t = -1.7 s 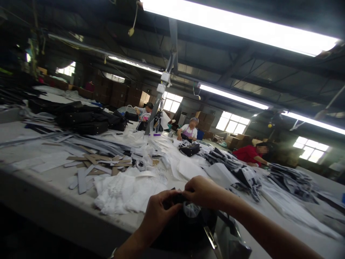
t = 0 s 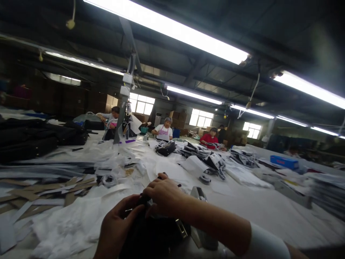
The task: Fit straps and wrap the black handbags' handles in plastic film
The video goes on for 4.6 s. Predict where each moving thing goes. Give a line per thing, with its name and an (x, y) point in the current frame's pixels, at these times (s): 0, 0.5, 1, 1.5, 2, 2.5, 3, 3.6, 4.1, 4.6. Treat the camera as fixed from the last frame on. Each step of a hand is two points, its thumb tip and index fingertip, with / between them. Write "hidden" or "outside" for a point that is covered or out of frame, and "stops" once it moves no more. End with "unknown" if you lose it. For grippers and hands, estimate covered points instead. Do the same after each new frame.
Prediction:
black handbag: (156, 232) (156, 232) (156, 232) (156, 232) (156, 232) (156, 232) (156, 232) (156, 232) (156, 232) (165, 224)
black leather strap: (141, 199) (138, 206) (129, 217) (136, 210) (156, 185) (161, 184) (165, 190) (171, 191) (170, 192) (162, 189)
left hand: (143, 205)/(140, 198) (129, 212)/(122, 209) (87, 255)/(87, 248) (162, 178)/(159, 183) (165, 175)/(166, 187) (167, 184)/(167, 186) (172, 190)/(173, 195) (174, 193)/(172, 203) (174, 196)/(174, 204) (164, 189)/(161, 176)
right hand: (144, 218)/(145, 197) (151, 205)/(149, 197) (154, 187)/(150, 178) (165, 213)/(166, 211) (188, 163)/(185, 156) (187, 179)/(177, 181) (172, 181)/(168, 177) (186, 175)/(178, 173) (187, 177)/(172, 175) (164, 195)/(157, 185)

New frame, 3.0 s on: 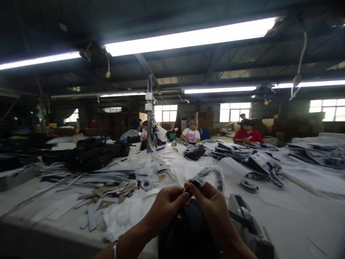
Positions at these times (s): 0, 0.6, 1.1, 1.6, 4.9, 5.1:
black handbag: (186, 232) (186, 232) (186, 232) (193, 228) (210, 248) (216, 251)
black leather strap: (185, 194) (192, 195) (190, 196) (183, 193) hidden (182, 247)
left hand: (191, 195)/(195, 200) (194, 197)/(195, 208) (194, 201)/(197, 209) (185, 193)/(182, 180) (166, 220)/(170, 217) (177, 255)/(177, 245)
right hand: (190, 185)/(188, 182) (204, 179)/(198, 177) (206, 181)/(192, 179) (183, 198)/(178, 189) unknown

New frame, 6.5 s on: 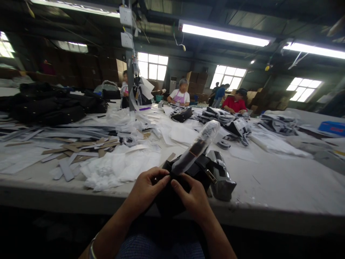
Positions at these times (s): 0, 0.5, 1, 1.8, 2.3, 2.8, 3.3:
black leather strap: (171, 180) (174, 173) (172, 176) (170, 182) (169, 181) (168, 183) (168, 185)
left hand: (170, 177)/(171, 177) (174, 172)/(175, 174) (169, 176)/(170, 176) (170, 182)/(168, 182) (167, 181)/(167, 181) (168, 182)/(167, 183) (168, 183)/(167, 184)
right hand: (173, 179)/(170, 176) (176, 176)/(172, 173) (173, 177)/(171, 179) (172, 183)/(170, 187) (172, 182)/(171, 187) (171, 184)/(168, 186) (171, 185)/(168, 183)

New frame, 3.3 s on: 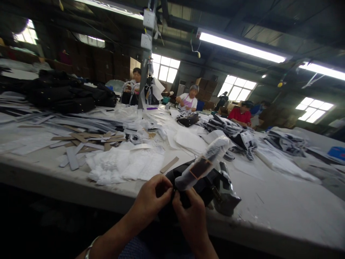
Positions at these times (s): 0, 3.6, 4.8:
black handbag: (189, 191) hidden (188, 176)
black leather strap: (174, 191) hidden (144, 192)
left hand: (174, 189)/(173, 190) (143, 184)/(143, 161) (128, 215)/(129, 212)

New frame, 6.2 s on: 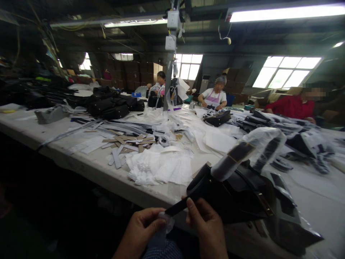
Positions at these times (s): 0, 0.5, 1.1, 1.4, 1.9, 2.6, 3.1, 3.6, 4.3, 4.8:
black handbag: (232, 196) (233, 195) (237, 195) (237, 192) (237, 197) (235, 196) (238, 197) (238, 197) (241, 199) (236, 202)
black leather strap: (178, 207) (179, 211) (189, 202) (189, 198) (185, 200) (190, 201) (199, 196) (200, 195) (203, 200) (199, 197)
clear plastic film sleeve: (165, 223) (167, 225) (188, 200) (190, 194) (190, 192) (194, 189) (201, 193) (201, 195) (204, 199) (197, 200)
left hand: (167, 221)/(169, 215) (168, 222)/(170, 218) (200, 186)/(200, 188) (201, 174)/(201, 177) (199, 175)/(200, 183) (199, 183)/(198, 183) (202, 196)/(206, 190) (198, 208)/(205, 201) (209, 196)/(203, 198) (209, 199)/(202, 198)
right hand: (187, 199)/(184, 201) (187, 201)/(188, 213) (195, 203)/(190, 197) (196, 191)/(189, 198) (200, 183)/(195, 188) (204, 182)/(196, 195) (206, 183)/(201, 199) (207, 188)/(202, 205) (208, 191)/(206, 211) (250, 207)/(239, 212)

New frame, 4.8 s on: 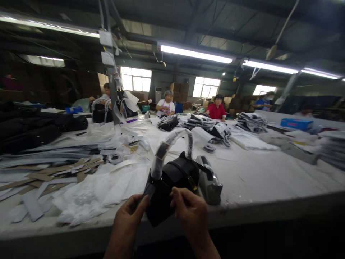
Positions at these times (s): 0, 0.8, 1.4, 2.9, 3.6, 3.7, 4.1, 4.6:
black handbag: (171, 189) (160, 194) (162, 194) (164, 195) stops
black leather strap: (144, 200) (128, 200) (133, 201) (126, 209) (126, 213) (127, 214) (129, 212) (124, 214)
clear plastic film sleeve: (143, 203) (129, 214) (132, 214) (124, 214) (123, 220) (123, 221) (127, 218) (122, 219)
left hand: (152, 197)/(150, 200) (131, 200)/(130, 201) (137, 204)/(132, 201) (130, 206)/(131, 207) (127, 207)/(128, 220) (128, 208)/(128, 223) (127, 210)/(126, 228) (122, 211)/(124, 227)
right hand: (177, 187)/(174, 195) (218, 175)/(215, 178) (225, 183)/(221, 183) (132, 206)/(130, 215) (131, 208)/(127, 219) (132, 208)/(127, 222) (129, 210)/(124, 224) (121, 229)/(120, 214)

